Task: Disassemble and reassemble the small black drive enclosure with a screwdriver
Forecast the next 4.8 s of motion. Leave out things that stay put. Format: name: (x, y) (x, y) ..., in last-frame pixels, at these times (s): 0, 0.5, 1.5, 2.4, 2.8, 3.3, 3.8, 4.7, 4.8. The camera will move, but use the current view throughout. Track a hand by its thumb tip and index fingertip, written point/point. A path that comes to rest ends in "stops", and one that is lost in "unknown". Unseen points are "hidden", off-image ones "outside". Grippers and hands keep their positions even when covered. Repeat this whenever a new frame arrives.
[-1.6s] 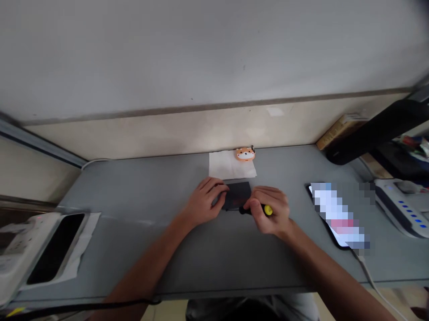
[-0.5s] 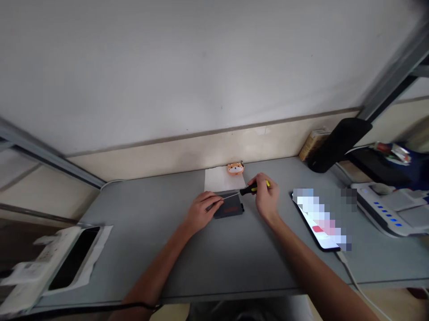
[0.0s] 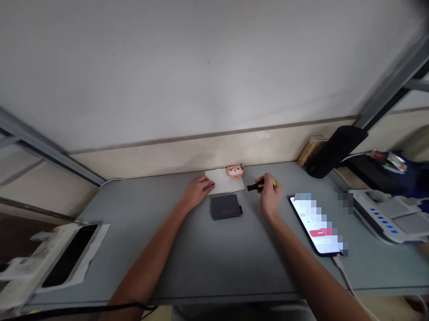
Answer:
black and yellow screwdriver: (255, 186) (256, 184) (240, 196) (247, 198) (253, 192) (253, 195) (254, 193) (266, 184) (266, 184)
dark gray drive enclosure cover: (225, 207) (226, 205) (213, 214) (216, 211) (215, 215) stops
tiny black screw: hidden hidden hidden hidden (233, 213) (233, 213) (234, 212) (208, 188) (208, 188)
left hand: (214, 184)/(214, 186) (221, 207)/(222, 196) (208, 197)/(216, 203) (228, 219)/(229, 218) (214, 194)/(215, 199) (230, 211)/(229, 215) (234, 212)/(231, 214) (208, 188)/(208, 188) (209, 198)/(211, 193)
right hand: (265, 175)/(256, 183) (269, 172)/(261, 181) (243, 183)/(240, 197) (252, 182)/(248, 197) (259, 177)/(253, 189) (256, 179)/(253, 192) (257, 177)/(254, 191) (277, 172)/(268, 180) (277, 171)/(269, 180)

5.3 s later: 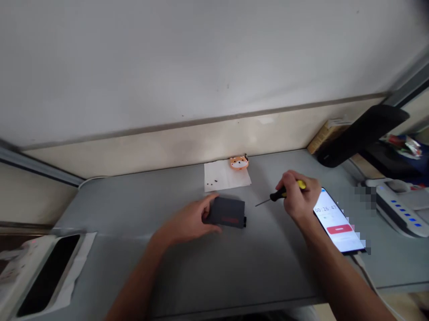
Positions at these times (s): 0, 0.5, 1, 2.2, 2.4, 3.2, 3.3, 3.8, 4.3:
black and yellow screwdriver: (278, 194) (270, 202) (249, 210) (255, 203) (257, 203) (240, 184) (238, 180) (242, 183) (247, 182)
dark gray drive enclosure cover: (227, 212) (237, 209) (237, 207) (252, 202) stops
black enclosure tray with circuit board: hidden (218, 214) (220, 212) (230, 210) stops
left hand: (223, 224)/(223, 199) (232, 227)/(227, 199) (231, 231)/(227, 192) (230, 219)/(234, 207) stops
right hand: (285, 176)/(279, 193) (271, 187)/(269, 207) (248, 199)/(244, 214) (258, 190)/(254, 206) (258, 192)/(253, 207) (245, 171)/(237, 176) (244, 165)/(236, 170) (249, 162)/(242, 175) (255, 160)/(250, 170)

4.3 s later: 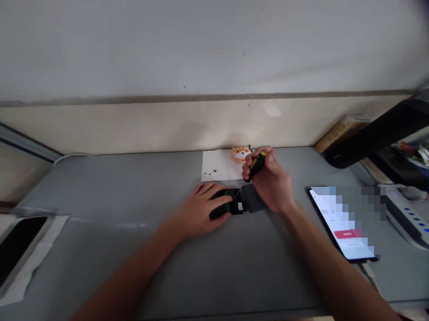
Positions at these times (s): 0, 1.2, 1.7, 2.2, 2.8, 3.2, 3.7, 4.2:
right hand: (267, 145)/(259, 158) (264, 146)/(245, 163) (262, 152)/(253, 165) (267, 149)/(253, 162) (268, 149)/(254, 163) (263, 151)/(254, 165) (266, 153)/(262, 166) (268, 152)/(265, 167)

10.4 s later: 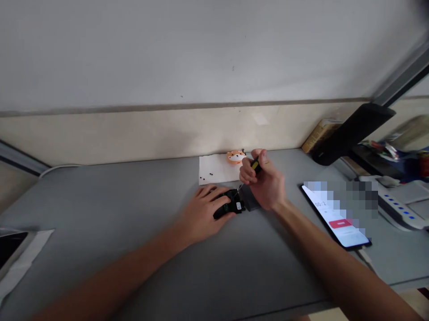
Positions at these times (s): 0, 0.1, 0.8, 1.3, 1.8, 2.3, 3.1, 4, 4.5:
left hand: (233, 211)/(231, 206) (234, 210)/(231, 206) (234, 210)/(231, 205) (233, 211)/(232, 202) (231, 210)/(232, 199) (230, 209)/(231, 197) (231, 209)/(233, 202) (231, 209)/(231, 205) (232, 210)/(233, 196)
right hand: (260, 144)/(258, 163) (257, 145)/(257, 162) (260, 142)/(255, 158) (260, 143)/(253, 160) (265, 139)/(254, 158) (258, 143)/(249, 153) (254, 147)/(253, 156) (259, 140)/(256, 160) (262, 140)/(252, 161)

